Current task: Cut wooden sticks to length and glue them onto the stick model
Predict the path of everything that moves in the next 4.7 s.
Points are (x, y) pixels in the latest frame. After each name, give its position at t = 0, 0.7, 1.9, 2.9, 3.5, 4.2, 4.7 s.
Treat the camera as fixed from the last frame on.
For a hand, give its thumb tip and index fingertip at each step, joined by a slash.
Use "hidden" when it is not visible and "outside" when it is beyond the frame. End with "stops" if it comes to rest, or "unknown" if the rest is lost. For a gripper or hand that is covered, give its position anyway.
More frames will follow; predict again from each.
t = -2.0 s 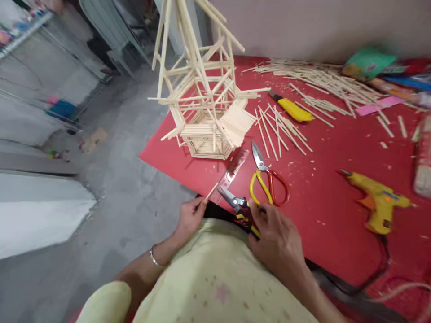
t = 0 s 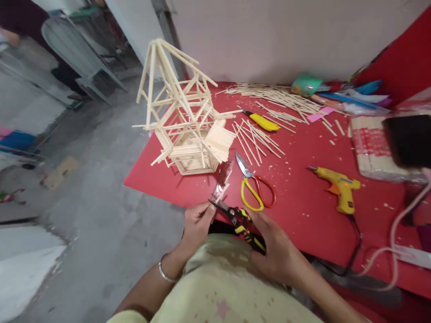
thin wooden stick: (220, 196) (203, 203) (206, 208) (205, 208) (206, 208) (206, 208) (205, 203)
left hand: (214, 205)/(210, 222) (199, 211)/(202, 221) (204, 217)/(207, 225) (204, 218)/(207, 223) (204, 218)/(207, 226) (204, 217)/(207, 224) (202, 215)/(206, 222)
right hand: (257, 249)/(247, 209) (258, 239)/(252, 209) (258, 234)/(250, 209) (258, 235)/(249, 207) (257, 235)/(250, 208) (258, 234)/(249, 208) (267, 242)/(257, 209)

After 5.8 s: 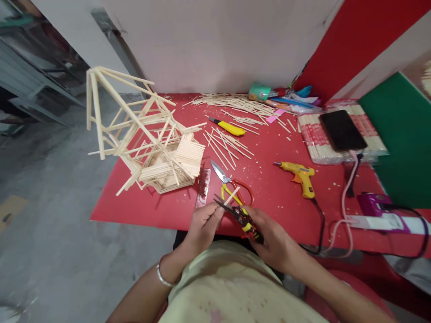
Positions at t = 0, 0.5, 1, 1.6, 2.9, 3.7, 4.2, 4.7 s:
black and yellow snips: (242, 218) (241, 220) (238, 230) (240, 201) (229, 218) (233, 225) (232, 225) (230, 224)
thin wooden stick: (228, 200) (225, 203) (214, 205) (202, 214) (187, 223) (192, 222) stops
left hand: (222, 208)/(220, 223) (219, 212)/(224, 220) (207, 213)/(214, 218) (205, 212)/(206, 224) (186, 228)/(190, 237) (192, 234)/(191, 227) stops
right hand: (253, 234)/(240, 209) (257, 242)/(235, 211) (247, 256)/(240, 252) (253, 216)/(245, 204) (245, 224)/(233, 204) (252, 231)/(238, 212) (248, 232)/(235, 210) (245, 231)/(233, 209)

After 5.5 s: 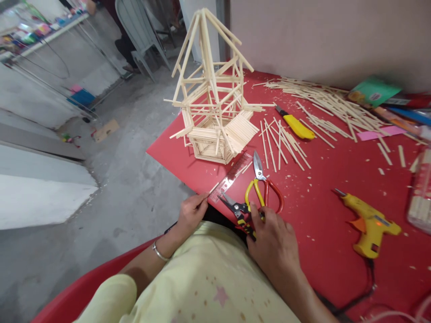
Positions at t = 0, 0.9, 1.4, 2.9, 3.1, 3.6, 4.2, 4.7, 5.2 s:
black and yellow snips: (242, 215) (242, 215) (242, 215) (241, 217) (247, 216) (254, 215) (249, 218) stops
thin wooden stick: (211, 191) (210, 191) (211, 191) (234, 191) (241, 193) (250, 187) (246, 188) (244, 191) (244, 192)
left hand: (205, 200)/(210, 195) (205, 200)/(210, 195) (205, 198)/(210, 194) (222, 195)/(224, 198) (228, 194)/(228, 199) (236, 192)/(235, 205) (232, 190)/(227, 204) (228, 194)/(228, 202) (229, 193)/(232, 203)
right hand: (253, 231)/(252, 206) (252, 231)/(253, 206) (253, 231)/(252, 206) (249, 236)/(250, 201) (252, 236)/(251, 202) (256, 238)/(250, 202) (250, 240)/(244, 203) (252, 239)/(247, 201) (253, 245)/(249, 204)

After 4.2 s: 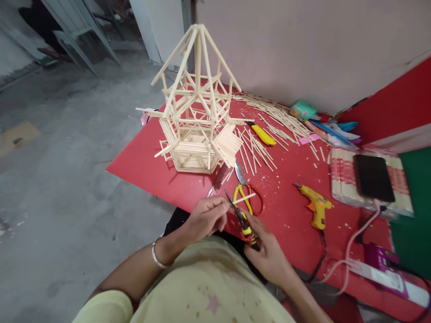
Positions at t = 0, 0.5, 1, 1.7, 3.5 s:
black and yellow snips: (245, 225) (244, 226) (246, 226) (247, 232) (281, 216)
thin wooden stick: (242, 199) (241, 202) (241, 204) (230, 195) (256, 157)
left hand: (230, 203)/(226, 218) (226, 209)/(229, 217) (228, 207)/(231, 217) (222, 199)/(225, 206) (263, 156)/(256, 162)
right hand: (249, 246)/(238, 213) (250, 245)/(241, 210) (253, 250)/(243, 212) (254, 263)/(244, 252) (284, 238)/(279, 232)

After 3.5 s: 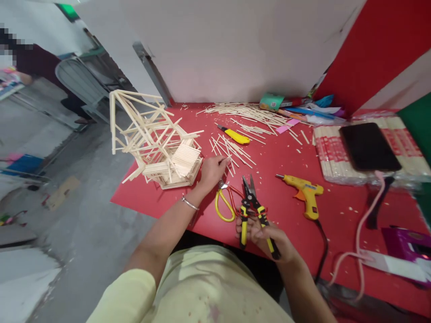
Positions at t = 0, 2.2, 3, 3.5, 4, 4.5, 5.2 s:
black and yellow snips: (253, 212) (254, 209) (214, 231) (214, 232) (215, 229) stops
thin wooden stick: hidden (219, 143) (182, 220) (184, 217) stops
left hand: (229, 157)/(227, 165) (220, 159)/(221, 153) (178, 230)/(181, 236) (179, 226)/(180, 237) stops
right hand: (257, 234)/(254, 229) (257, 236)/(251, 227) (226, 257)/(213, 244) (223, 249)/(215, 242) (226, 241)/(211, 236) stops

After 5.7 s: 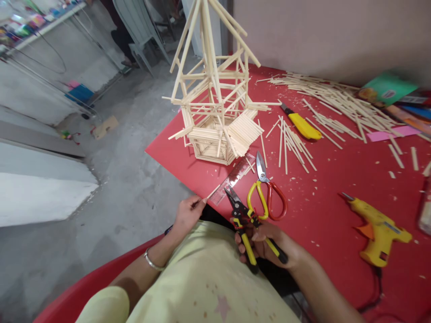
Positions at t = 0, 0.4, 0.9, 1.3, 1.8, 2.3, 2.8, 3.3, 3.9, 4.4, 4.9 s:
black and yellow snips: (244, 221) (243, 221) (243, 221) (257, 226) (258, 220) (263, 222) (265, 225) (267, 234) (258, 212) (246, 213) (245, 212)
thin wooden stick: (212, 193) (212, 193) (212, 193) (219, 188) (253, 193) (257, 193) (258, 193) (248, 194) (206, 190) (210, 192) (211, 193)
left hand: (206, 199)/(201, 211) (207, 199)/(202, 211) (206, 199)/(202, 211) (212, 194)/(207, 209) (239, 197)/(234, 209) (245, 199)/(239, 211) (247, 197)/(247, 205) (242, 195)/(245, 200) (203, 193)/(205, 195) (205, 199)/(207, 196) (206, 199)/(206, 204)
right hand: (257, 240)/(240, 229) (256, 240)/(241, 230) (256, 240)/(237, 227) (263, 257)/(252, 221) (264, 252)/(257, 207) (268, 248)/(262, 206) (271, 252)/(264, 207) (277, 276)/(257, 246) (263, 240)/(248, 225) (261, 229)/(253, 204) (261, 227)/(253, 203)

